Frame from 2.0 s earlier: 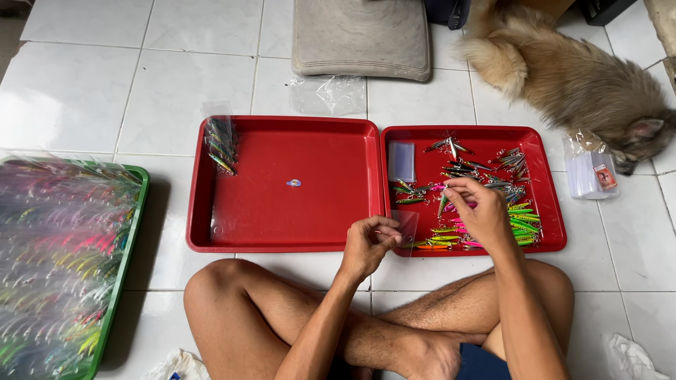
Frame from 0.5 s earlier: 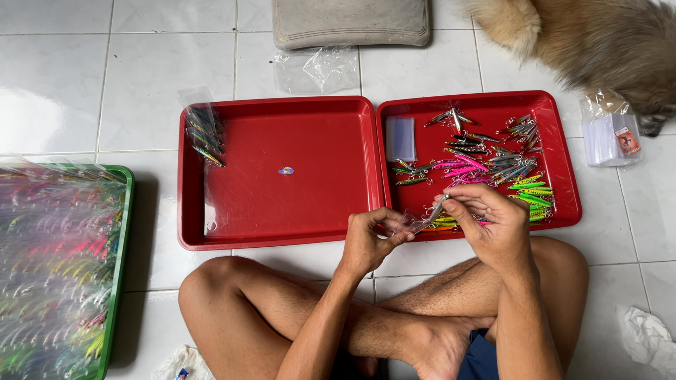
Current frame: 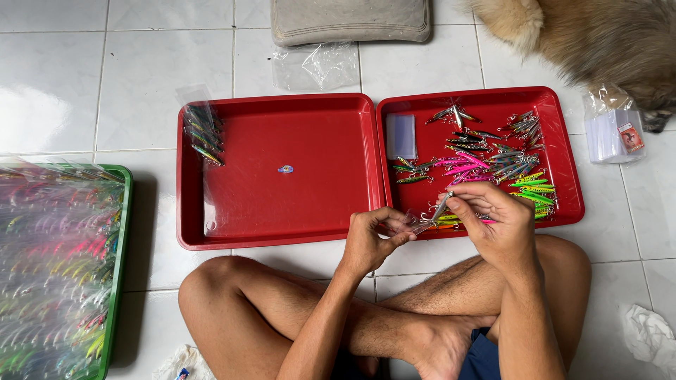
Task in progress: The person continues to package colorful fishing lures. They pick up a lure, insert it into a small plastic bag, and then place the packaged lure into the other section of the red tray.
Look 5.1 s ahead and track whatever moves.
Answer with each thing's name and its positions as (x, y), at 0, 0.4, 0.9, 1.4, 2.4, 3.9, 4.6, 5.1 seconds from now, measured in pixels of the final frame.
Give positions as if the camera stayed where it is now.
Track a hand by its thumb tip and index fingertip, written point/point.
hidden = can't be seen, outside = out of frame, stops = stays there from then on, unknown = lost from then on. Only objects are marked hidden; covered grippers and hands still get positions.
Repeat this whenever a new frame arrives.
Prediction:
green and silver fishing lure: (440, 208) (443, 207) (436, 212) (423, 215) (418, 212) (398, 230) (395, 242) (389, 225)
small clear plastic bag: (420, 226) (422, 226) (420, 223) (414, 218) (411, 222) (400, 234) (394, 238) (389, 214)
left hand: (413, 236)/(410, 222) (415, 237)/(411, 223) (417, 238)/(413, 221) (414, 230)/(412, 214) (415, 232)/(414, 212) (416, 241)/(414, 220) (411, 240)/(403, 214) (384, 207)/(376, 199)
right hand: (450, 197)/(449, 189) (454, 199)/(453, 187) (446, 201)/(445, 192) (428, 204)/(424, 197) (423, 201)/(417, 197) (418, 203)/(392, 213) (411, 208)/(390, 225) (398, 207)/(399, 178)

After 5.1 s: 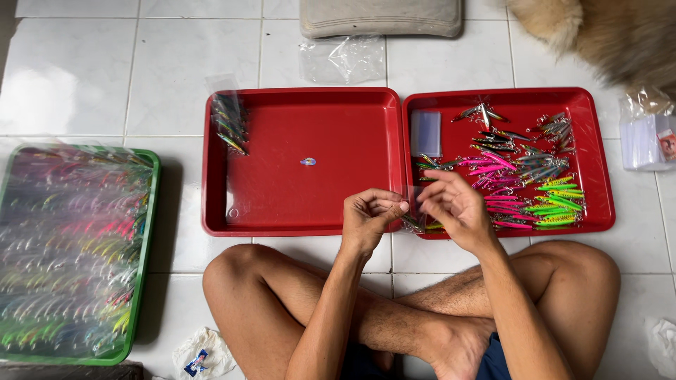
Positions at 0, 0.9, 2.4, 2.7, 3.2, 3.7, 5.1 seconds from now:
green and silver fishing lure: (412, 223) (225, 147) (232, 150) stops
small clear plastic bag: (413, 211) (229, 139) stops
green and white fishing lure: hidden hidden hidden hidden hidden (438, 177) (455, 182)
small clear plastic bag: hidden hidden hidden hidden (442, 118) (389, 201) (398, 204)
left hand: (409, 204)/(400, 195) (299, 188)/(294, 184) (330, 185)/(322, 182) (382, 194)/(373, 191) (399, 193)/(388, 186) (403, 201)/(390, 184) (410, 206)/(403, 194)
right hand: (424, 204)/(425, 175) (225, 160)/(229, 144) (310, 155)/(310, 151) (430, 132)/(446, 127) (453, 126)/(447, 122) (440, 193)/(435, 180) (456, 184)/(453, 174)

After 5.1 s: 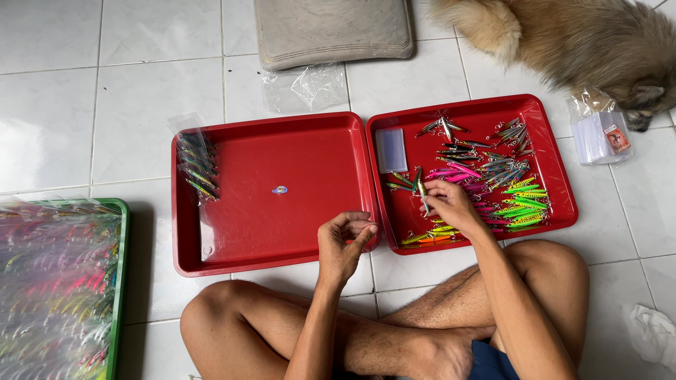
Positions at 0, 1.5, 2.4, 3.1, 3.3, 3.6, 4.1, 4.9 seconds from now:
green and white fishing lure: (424, 196) (430, 189) (437, 214) (425, 221) (423, 222) stops
small clear plastic bag: (367, 227) (369, 228) (394, 240) (396, 238) (395, 238) (394, 238) (399, 241) (403, 241)
left hand: (378, 228)/(370, 216) (380, 231)/(375, 220) (399, 250)/(392, 235) (396, 248)/(389, 232) (396, 247)/(390, 232) (396, 248)/(390, 231) (398, 252)/(394, 235) (398, 254)/(396, 237)
right hand: (424, 198)/(420, 188) (428, 194)/(430, 187) (439, 221)/(446, 197) (425, 225)/(432, 208) (423, 226)/(431, 209) (421, 228)/(428, 209) (414, 227)/(417, 212) (420, 226)/(423, 213)

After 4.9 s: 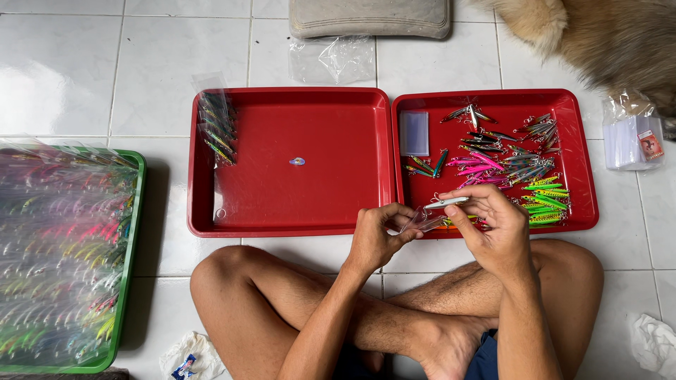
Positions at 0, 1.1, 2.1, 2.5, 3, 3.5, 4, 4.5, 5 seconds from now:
green and white fishing lure: (447, 203) (421, 212) (422, 223) (425, 227) (416, 231) (414, 237) (408, 237) (403, 225) (402, 226)
small clear plastic bag: (424, 222) (411, 222) (418, 228) (417, 230) (410, 232) (407, 235) (405, 231) (403, 217) (403, 217)
left hand: (418, 234)/(417, 217) (423, 238)/(414, 212) (424, 242)/(418, 221) (422, 231)/(417, 224) (415, 219)/(410, 214) (418, 225)/(414, 217) (412, 216)/(411, 207) (401, 204)/(399, 196) (404, 204)/(389, 191)
right hand: (448, 207)/(452, 194) (418, 212)/(413, 192) (420, 204)/(417, 206) (418, 206)/(415, 204) (422, 197)/(409, 202) (427, 201)/(407, 215) (411, 222)/(404, 202) (411, 208)/(413, 190) (404, 216)/(410, 208)

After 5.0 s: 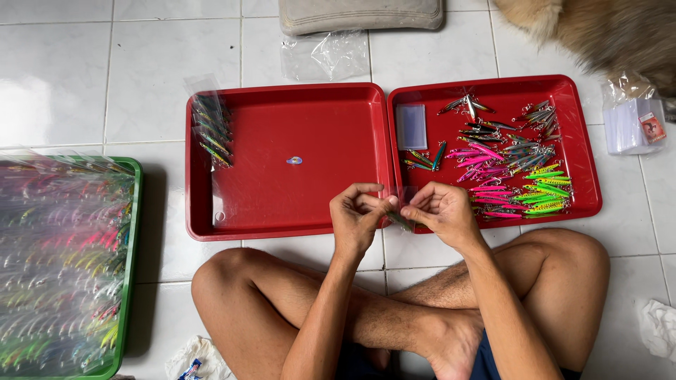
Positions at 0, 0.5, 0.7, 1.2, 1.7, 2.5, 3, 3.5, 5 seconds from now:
green and white fishing lure: (398, 221) (392, 218) (364, 216) (277, 213) (245, 211) (208, 162) (209, 164) (217, 168) (217, 168)
small clear plastic bag: (399, 211) (391, 205) (362, 208) (285, 209) (256, 209) (209, 154) (210, 157) (217, 159) (217, 159)
left hand: (402, 198)/(386, 186) (384, 203)/(371, 187) (354, 200)/(344, 188) (262, 218)/(240, 189) (219, 211)/(205, 195) (149, 217)/(142, 218) (157, 213)/(150, 214) (178, 202)/(170, 204) (391, 197)/(374, 181)
right hand: (402, 210)/(408, 202) (399, 211)/(398, 203) (366, 217)/(370, 209) (272, 216)/(273, 209) (247, 210)/(242, 203) (204, 170)/(209, 146) (210, 176)/(216, 141) (257, 179)/(263, 148) (445, 161)/(438, 157)

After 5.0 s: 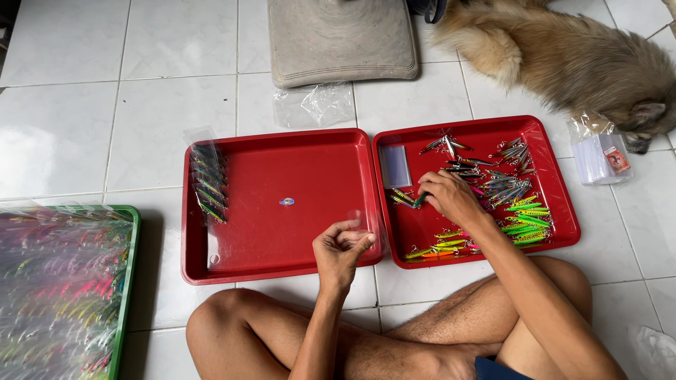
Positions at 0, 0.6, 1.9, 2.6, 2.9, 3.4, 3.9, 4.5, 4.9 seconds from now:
small clear plastic bag: (364, 230) (368, 231) (383, 234) (385, 234) (385, 234) (380, 228) (414, 207) hidden hidden
green and yellow fishing lure: (402, 195) (411, 199) (418, 193) (414, 185) (416, 183) (416, 183) (423, 187) (425, 192) hidden
green and yellow fishing lure: (402, 202) (402, 202) (402, 202) (402, 202) (402, 202) (407, 202) (434, 218) (441, 208) (441, 205)
teal fishing lure: (419, 199) hidden (408, 213) (408, 213) (408, 213) (408, 213) hidden hidden hidden
left hand: (377, 237)/(360, 221) (378, 236)/(370, 223) (387, 245)/(380, 233) (387, 246)/(382, 234) (386, 246)/(381, 235) (376, 242)/(378, 232) (415, 186)/(408, 203) (417, 201)/(423, 199) (419, 198)/(421, 198)
right hand: (428, 198)/(421, 194) (421, 217)/(421, 211) (422, 200)/(419, 193) (429, 193)/(423, 185) (417, 215)/(412, 209) (415, 213)/(416, 210) (435, 207)/(437, 200) (433, 206)/(431, 200) (435, 202)/(432, 196)

